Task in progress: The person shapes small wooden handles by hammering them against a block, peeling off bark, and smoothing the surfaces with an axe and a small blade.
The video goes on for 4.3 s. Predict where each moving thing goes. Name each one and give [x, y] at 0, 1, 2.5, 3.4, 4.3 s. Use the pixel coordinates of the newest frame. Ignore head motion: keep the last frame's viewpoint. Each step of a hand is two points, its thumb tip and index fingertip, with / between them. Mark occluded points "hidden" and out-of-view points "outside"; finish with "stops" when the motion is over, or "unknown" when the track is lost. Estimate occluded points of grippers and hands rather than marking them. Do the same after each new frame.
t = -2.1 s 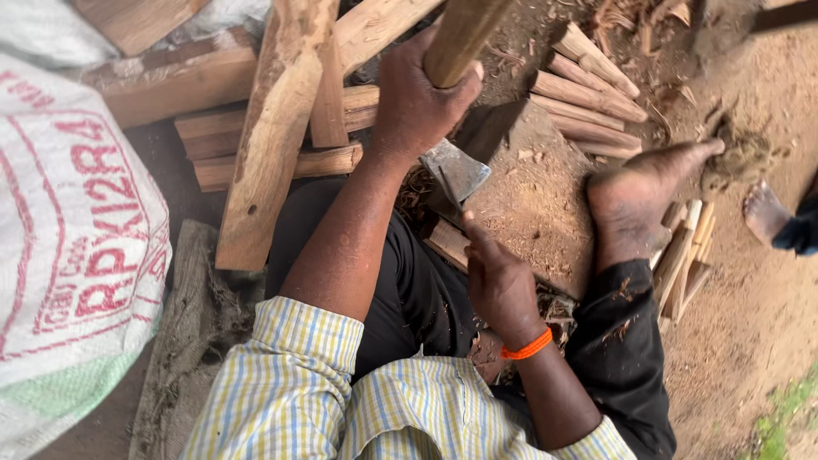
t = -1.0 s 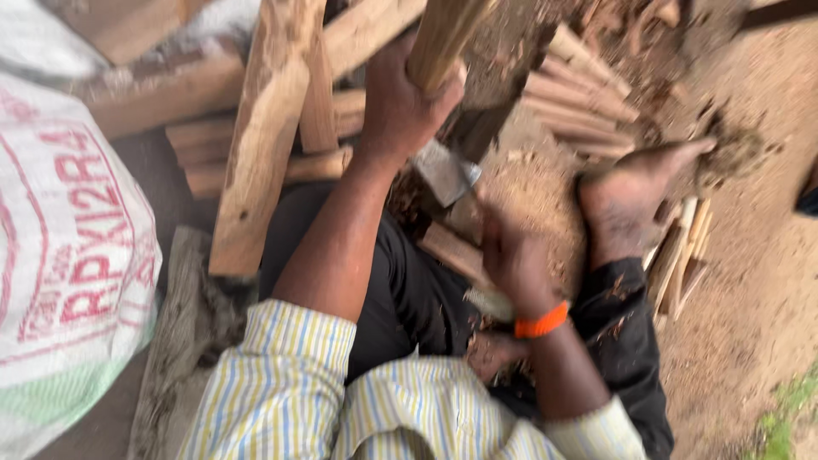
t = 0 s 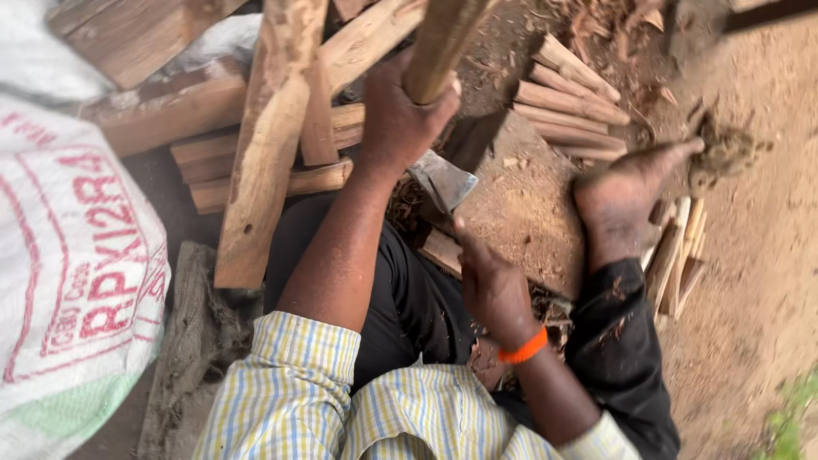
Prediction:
metal file with red handle: [445, 202] [472, 186] [444, 208] [442, 180] [457, 220]
left hand: [455, 79]/[446, 72] [451, 90]/[441, 88] [460, 82]/[451, 72] [461, 82]/[450, 78] [453, 81]/[441, 80]
right hand: [467, 245]/[461, 221] [485, 222]/[477, 195] [466, 251]/[458, 218] [462, 234]/[455, 198] [475, 248]/[468, 218]

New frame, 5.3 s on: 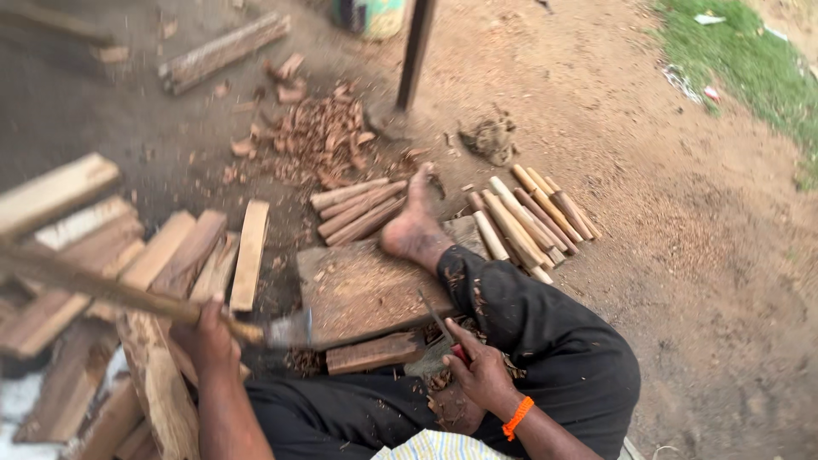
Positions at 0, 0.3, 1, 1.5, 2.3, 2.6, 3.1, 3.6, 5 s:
axe with long wooden handle: [147, 303] [212, 331] [298, 384] [299, 378] [325, 398] stops
metal file with red handle: [441, 325] [448, 330] [473, 342] [454, 347] [416, 352] [406, 345] [406, 356] [395, 352] [400, 356]
left hand: [219, 296]/[211, 301] [280, 316]/[273, 328] [305, 350]/[309, 353] [352, 347]/[361, 350] [319, 390]/[307, 385] [218, 386]/[214, 392] [201, 370]/[203, 375] [389, 315]/[376, 322] [371, 329]/[375, 331]
right hand: [446, 359]/[450, 316] [448, 366]/[455, 324] [470, 377]/[477, 339] [453, 375]/[457, 340] [428, 382]/[422, 348] [421, 378]/[416, 344] [422, 382]/[415, 349] [411, 381]/[400, 352] [418, 389]/[408, 358]

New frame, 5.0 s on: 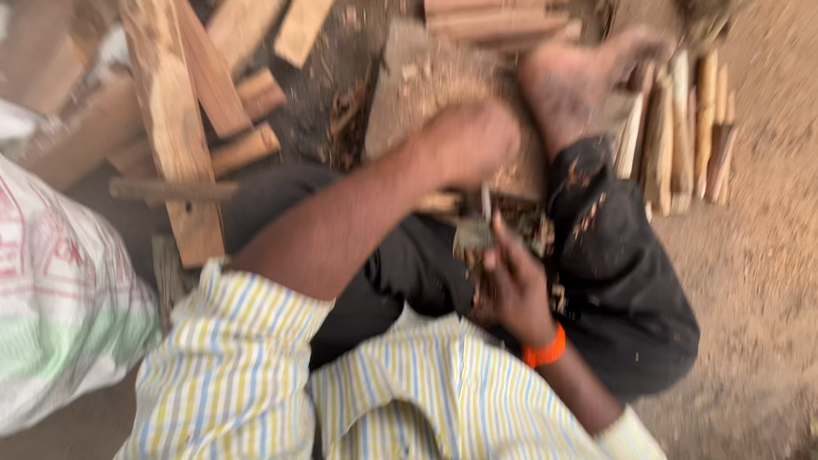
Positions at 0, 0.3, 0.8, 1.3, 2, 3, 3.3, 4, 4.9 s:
axe with long wooden handle: [428, 202] [428, 202] [428, 202] [428, 202] [428, 202] [377, 188] [384, 177] [348, 101] outside
metal file with red handle: [487, 207] [486, 224] [486, 192] [485, 201] [482, 194] [523, 189] [514, 226] [567, 195] [424, 161]
left hand: [473, 153]/[476, 159] [470, 166]/[471, 173] [479, 142]/[478, 146] [477, 146]/[477, 146] [470, 136]/[466, 135] [133, 147]/[163, 165] [164, 139]/[198, 144] [364, 62]/[377, 64] outside/[264, 25]
right hand: [486, 254]/[493, 213] [484, 263]/[492, 221] [484, 253]/[495, 214] [482, 245]/[493, 209] [488, 237]/[490, 203] [505, 237]/[519, 196] [503, 257]/[537, 217] [537, 238]/[566, 208] [449, 218]/[447, 175]

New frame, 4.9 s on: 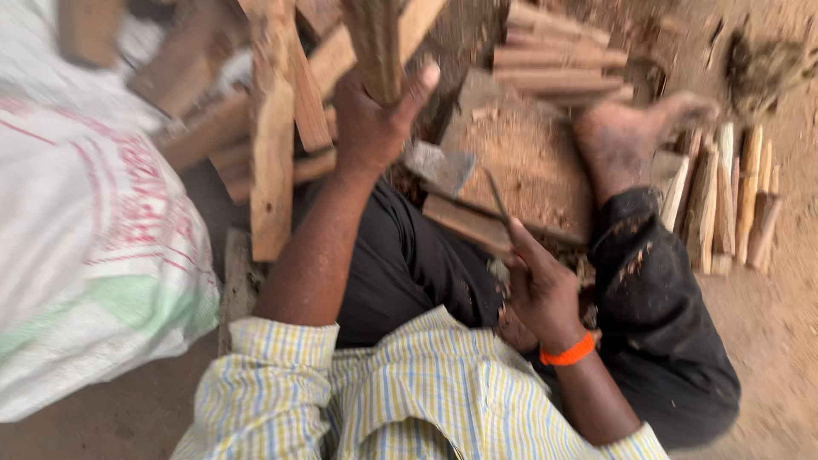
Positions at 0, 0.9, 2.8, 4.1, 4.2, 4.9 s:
axe with long wooden handle: [381, 79] [359, 85] hidden [620, 294] [604, 278] [567, 289]
metal file with red handle: [501, 207] [460, 191] outside hidden hidden hidden
left hand: [427, 70]/[401, 99] [409, 79]/[389, 111] [794, 337]/outside [522, 224]/[529, 209] [549, 220]/[545, 207] [674, 158]/[628, 148]
right hand: [517, 256]/[521, 221] [486, 232]/[478, 198] outside [582, 399]/[624, 350] [570, 390]/[607, 340] [536, 358]/[536, 325]

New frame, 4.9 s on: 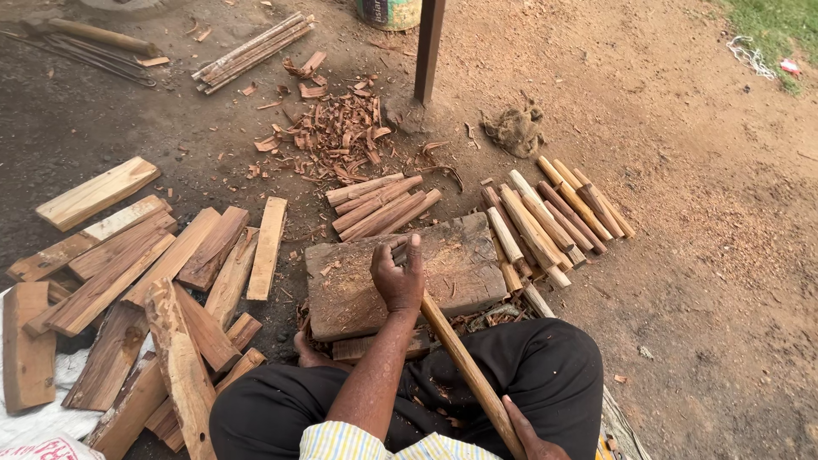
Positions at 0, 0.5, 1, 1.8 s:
axe with long wooden handle: [463, 358] [456, 349] [469, 337] [510, 348]
short reddish wood piece: [364, 348] [364, 348] [364, 348] [411, 349]
left hand: [417, 240]/[406, 246] [409, 240]/[400, 243] [384, 303]/[379, 297] [391, 338]/[390, 323]
right hand: [529, 432]/[507, 400] [501, 440]/[499, 382] [461, 364]/[457, 305] [489, 344]/[501, 294]

